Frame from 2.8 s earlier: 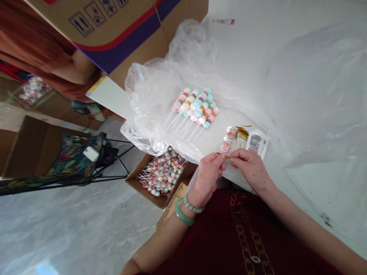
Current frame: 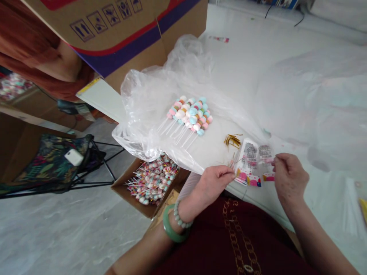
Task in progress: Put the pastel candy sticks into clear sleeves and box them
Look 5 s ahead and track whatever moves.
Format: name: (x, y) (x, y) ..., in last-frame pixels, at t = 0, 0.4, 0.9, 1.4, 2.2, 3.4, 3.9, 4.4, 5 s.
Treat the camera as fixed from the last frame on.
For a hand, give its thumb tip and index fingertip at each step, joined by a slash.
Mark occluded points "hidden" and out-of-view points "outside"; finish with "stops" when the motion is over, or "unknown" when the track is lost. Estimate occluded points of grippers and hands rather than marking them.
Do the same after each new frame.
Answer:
clear printed candy sleeve: (267, 163) (220, 156) (182, 154) (183, 161) (206, 150) (187, 138) (188, 138) (197, 139) (195, 139)
pastel candy stick: hidden hidden (195, 117) (192, 113) (212, 129) (220, 155) (221, 157) (216, 154) (212, 152)
left hand: (236, 176)/(239, 179) (228, 161)/(230, 159) (184, 148)/(183, 154) (185, 155)/(186, 155) (212, 148)/(212, 151) (186, 136)/(190, 136) (192, 137)/(195, 138) (206, 142)/(210, 143) (204, 141)/(207, 144)
right hand: (276, 158)/(271, 157) (227, 158)/(227, 148) (195, 136)/(196, 137) (190, 129)/(192, 130) (216, 158)/(217, 162) (250, 177)/(247, 174) (253, 179)/(249, 176) (240, 176)/(239, 178) (235, 175)/(237, 180)

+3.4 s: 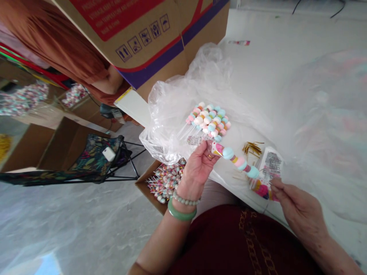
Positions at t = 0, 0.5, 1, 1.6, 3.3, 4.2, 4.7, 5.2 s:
clear printed candy sleeve: (205, 144) (207, 144) (215, 145) (214, 145) (216, 146) (211, 143) (209, 142) (206, 142)
pastel candy stick: (239, 163) (239, 165) (234, 161) (231, 159) (229, 157) (222, 153) (221, 152) (218, 152)
left hand: (205, 142)/(209, 142) (211, 143)/(214, 145) (225, 150)/(229, 150) (223, 148)/(226, 150) (228, 153)/(230, 154) (219, 143)/(225, 146) (222, 146)/(229, 149) (212, 143)/(215, 139)
right hand: (273, 191)/(269, 186) (277, 193)/(272, 189) (262, 188)/(261, 190) (256, 187)/(258, 192) (248, 181)/(249, 184) (241, 178)/(241, 179) (239, 176)/(238, 179) (241, 174)/(240, 176)

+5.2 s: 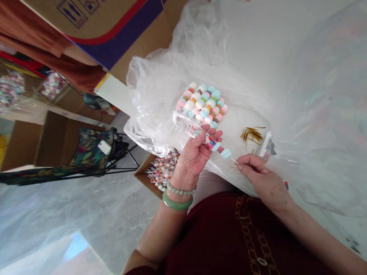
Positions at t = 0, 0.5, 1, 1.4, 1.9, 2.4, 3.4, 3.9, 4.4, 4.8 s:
clear printed candy sleeve: (197, 131) (203, 131) (207, 134) (211, 136) (212, 131) (207, 136) (215, 139) (217, 135) (214, 147) (206, 148)
pastel candy stick: (212, 142) (214, 144) (218, 146) (217, 143) (216, 137) (213, 142) (217, 141) (217, 135) (214, 147) (206, 148)
left hand: (204, 132)/(207, 127) (210, 131)/(214, 132) (217, 136)/(219, 138) (223, 138)/(226, 140) (214, 133)/(224, 134) (212, 133)/(216, 135) (227, 143)/(228, 142) (226, 140)/(226, 139) (238, 162)/(236, 158) (224, 150)/(229, 156)
right hand: (237, 165)/(236, 167) (230, 171)/(229, 176) (236, 166)/(236, 170) unknown

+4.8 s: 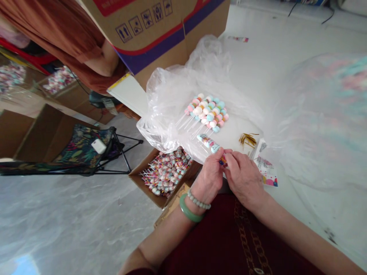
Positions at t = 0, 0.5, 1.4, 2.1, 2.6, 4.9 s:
clear printed candy sleeve: (210, 144) (214, 145) (220, 138) (229, 140) (223, 137) hidden
pastel candy stick: (210, 144) (214, 145) (220, 138) (229, 140) (223, 137) hidden
left hand: (226, 147)/(230, 152) (228, 158)/(230, 160) (218, 150)/(217, 156) (229, 153)/(226, 164) (225, 150)/(226, 156) unknown
right hand: (228, 164)/(225, 157) (229, 160)/(229, 163) (240, 158)/(239, 162) (231, 154)/(231, 160) (234, 154)/(232, 157) (238, 173)/(235, 176)

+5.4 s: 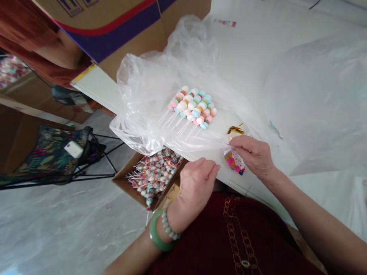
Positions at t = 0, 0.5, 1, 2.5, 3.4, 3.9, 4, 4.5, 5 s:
clear printed candy sleeve: hidden (248, 143) (252, 143) (243, 146) (199, 142) (202, 143) (202, 139) (195, 145) (179, 138)
left hand: (215, 168)/(212, 174) (221, 171)/(221, 159) (220, 171)/(224, 166) (244, 163)/(244, 154) (197, 132)/(198, 134) (208, 137)/(206, 141) (207, 137)/(204, 140) (189, 128)/(190, 130) (177, 133)/(181, 136)
right hand: (234, 150)/(228, 152) (238, 171)/(225, 166) (262, 150)/(258, 143) unknown

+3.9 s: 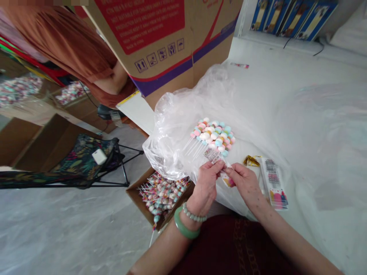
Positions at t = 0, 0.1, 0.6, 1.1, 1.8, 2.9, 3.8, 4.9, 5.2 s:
clear printed candy sleeve: (220, 166) (220, 162) (214, 167) (200, 159) (190, 152) (205, 148) (203, 151) (203, 152) (202, 155)
pastel candy stick: hidden hidden (221, 137) (221, 137) (228, 149) (233, 169) stops
left hand: (227, 161)/(224, 165) (226, 161)/(223, 163) (211, 152)/(211, 153) (201, 155)/(203, 158) (189, 150)/(191, 152) (200, 149)/(204, 151) (207, 151)/(208, 154) (211, 155)/(211, 157) (211, 155)/(211, 159)
right hand: (224, 170)/(227, 174) (223, 171)/(226, 170) (225, 169)/(225, 179) (213, 163)/(213, 170) (236, 168)/(235, 175) (245, 188)/(243, 194) (251, 190)/(246, 192) (248, 190)/(246, 193) (246, 190)/(245, 194)

